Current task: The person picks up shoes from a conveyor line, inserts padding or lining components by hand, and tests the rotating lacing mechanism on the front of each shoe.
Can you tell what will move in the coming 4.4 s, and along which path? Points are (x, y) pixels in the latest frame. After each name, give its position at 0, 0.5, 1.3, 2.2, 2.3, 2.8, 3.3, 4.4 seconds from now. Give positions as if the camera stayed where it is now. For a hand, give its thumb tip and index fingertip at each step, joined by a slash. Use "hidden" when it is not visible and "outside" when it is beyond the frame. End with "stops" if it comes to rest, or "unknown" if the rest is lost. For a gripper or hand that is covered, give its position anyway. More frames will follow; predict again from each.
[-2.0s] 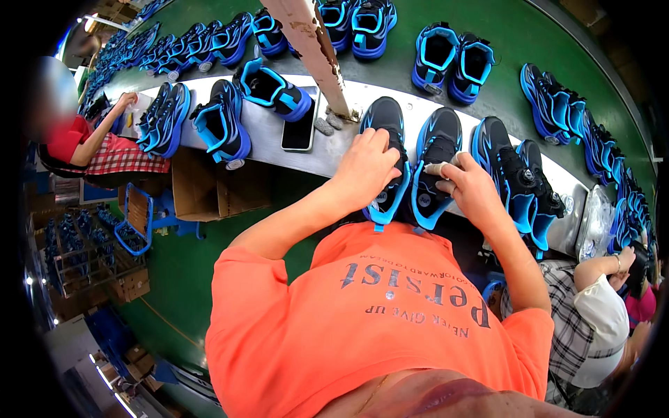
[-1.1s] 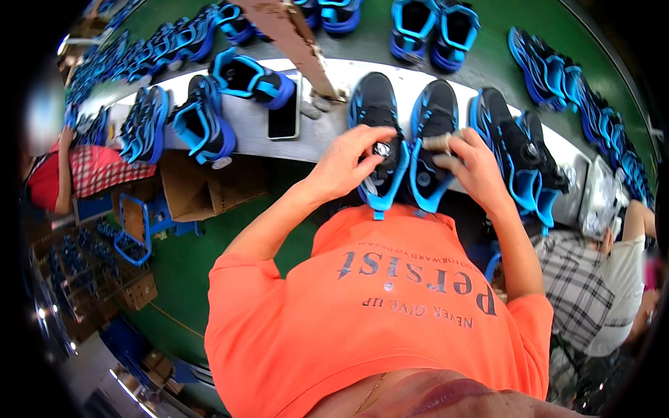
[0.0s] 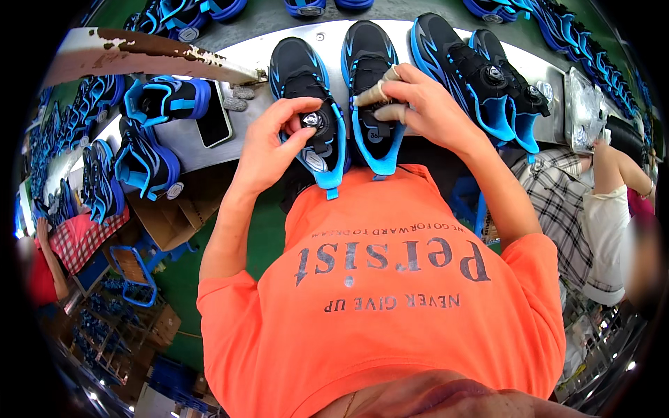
black and blue dial sneaker: (308, 110) (312, 109) (312, 108) (302, 107) (299, 108) (288, 111) (301, 109) (273, 94)
black and blue dial sneaker: (372, 94) (378, 95) (377, 94) (367, 94) (364, 93) (361, 96) (371, 102) (345, 85)
left hand: (315, 135)/(317, 104) (313, 134)/(314, 105) (316, 129)/(313, 102) (319, 127)/(318, 95) (320, 135)/(321, 100) (309, 134)/(321, 100) (358, 178)/(365, 151) (354, 141)/(349, 138)
right hand: (379, 124)/(363, 98) (378, 124)/(368, 99) (376, 122)/(364, 97) (387, 88)/(381, 64) (383, 92)/(377, 71) (384, 93)/(379, 81) (408, 89)/(396, 80) outside

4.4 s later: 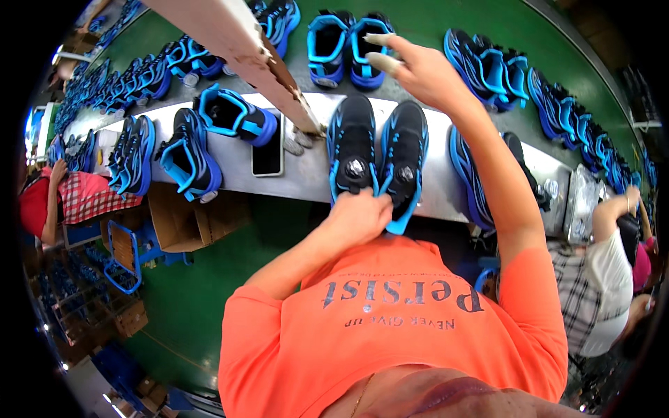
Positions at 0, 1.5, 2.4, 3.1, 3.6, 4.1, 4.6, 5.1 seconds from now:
black and blue dial sneaker: (352, 152) (287, 43) stops
black and blue dial sneaker: (402, 162) (346, 70) stops
black and blue dial sneaker: (328, 48) (377, 183) (367, 177) (367, 176) (370, 185) (374, 187) (376, 186) (373, 170)
black and blue dial sneaker: (370, 50) (418, 180) (421, 187) (423, 188) stops
left hand: (388, 210)/(383, 207) (371, 178)/(388, 153) (383, 214)/(386, 192) (385, 204)/(381, 202) (390, 201)/(389, 188) (379, 205)/(394, 184) (382, 198)/(388, 180) (395, 199)/(399, 185)
right hand: (374, 61)/(374, 40) (423, 181)/(413, 158) (415, 212)/(412, 203) (433, 206)/(417, 189) (435, 206)/(428, 180) (425, 200)/(427, 179) (424, 207)/(419, 184) (437, 212)/(420, 192)

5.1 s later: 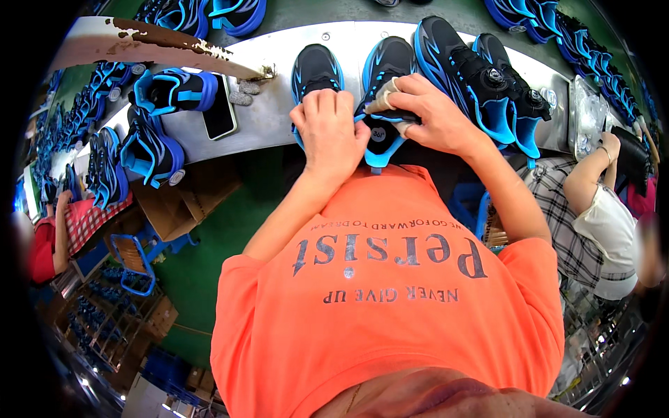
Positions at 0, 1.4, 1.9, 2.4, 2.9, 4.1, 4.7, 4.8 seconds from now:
black and blue dial sneaker: (317, 96) (322, 110) (321, 100) (321, 100) (321, 100) (325, 115) stops
left hand: (354, 121)/(351, 105) (331, 116)/(329, 101) (374, 141)/(381, 139) (386, 126)/(392, 131) (380, 154)/(388, 166) (338, 133)/(338, 101) (324, 131)/(332, 99) (323, 132)/(337, 100)
right hand: (405, 127)/(376, 107) (391, 113)/(385, 90) (392, 121)/(375, 99) (391, 116)/(379, 97) (391, 97)/(387, 81) (303, 72)/(296, 53) stops

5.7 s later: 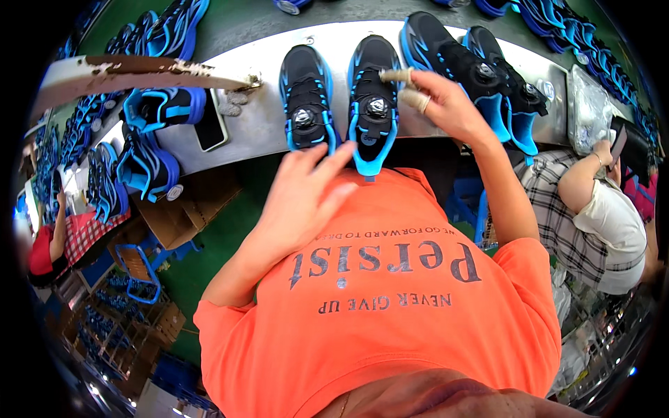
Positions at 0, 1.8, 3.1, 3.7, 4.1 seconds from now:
black and blue dial sneaker: (307, 102) (287, 94) hidden hidden hidden
black and blue dial sneaker: (374, 102) (344, 94) hidden hidden hidden
black and blue dial sneaker: hidden outside (277, 98) stops
left hand: (347, 187)/(353, 149) (340, 173)/(338, 139) (300, 128)/(317, 129) stops
right hand: (405, 94)/(389, 74) outside (297, 115)/(279, 100) (300, 123)/(282, 115) (301, 110)/(278, 98)

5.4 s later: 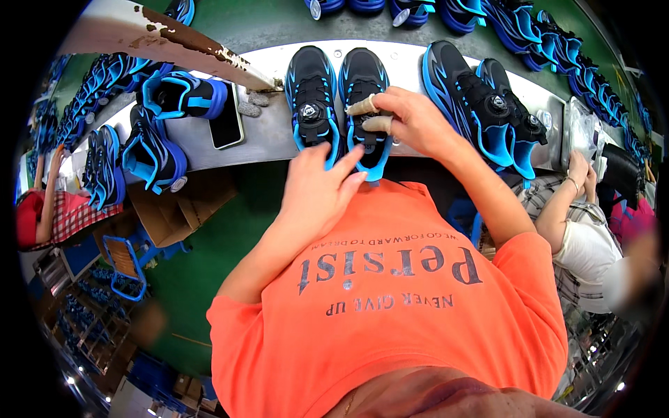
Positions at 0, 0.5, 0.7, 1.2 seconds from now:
black and blue dial sneaker: (313, 102) (309, 100) (296, 53) outside
black and blue dial sneaker: (365, 110) (362, 106) (355, 59) outside
black and blue dial sneaker: (325, 6) outside outside (344, 61)
black and blue dial sneaker: (367, 5) outside outside (427, 69)
left hand: (360, 174)/(360, 151) (365, 149)/(353, 155) (346, 83)/(333, 99) (337, 110)/(312, 63)
right hand: (370, 127)/(359, 110) (319, 5)/outside outside (379, 125)/(377, 93)

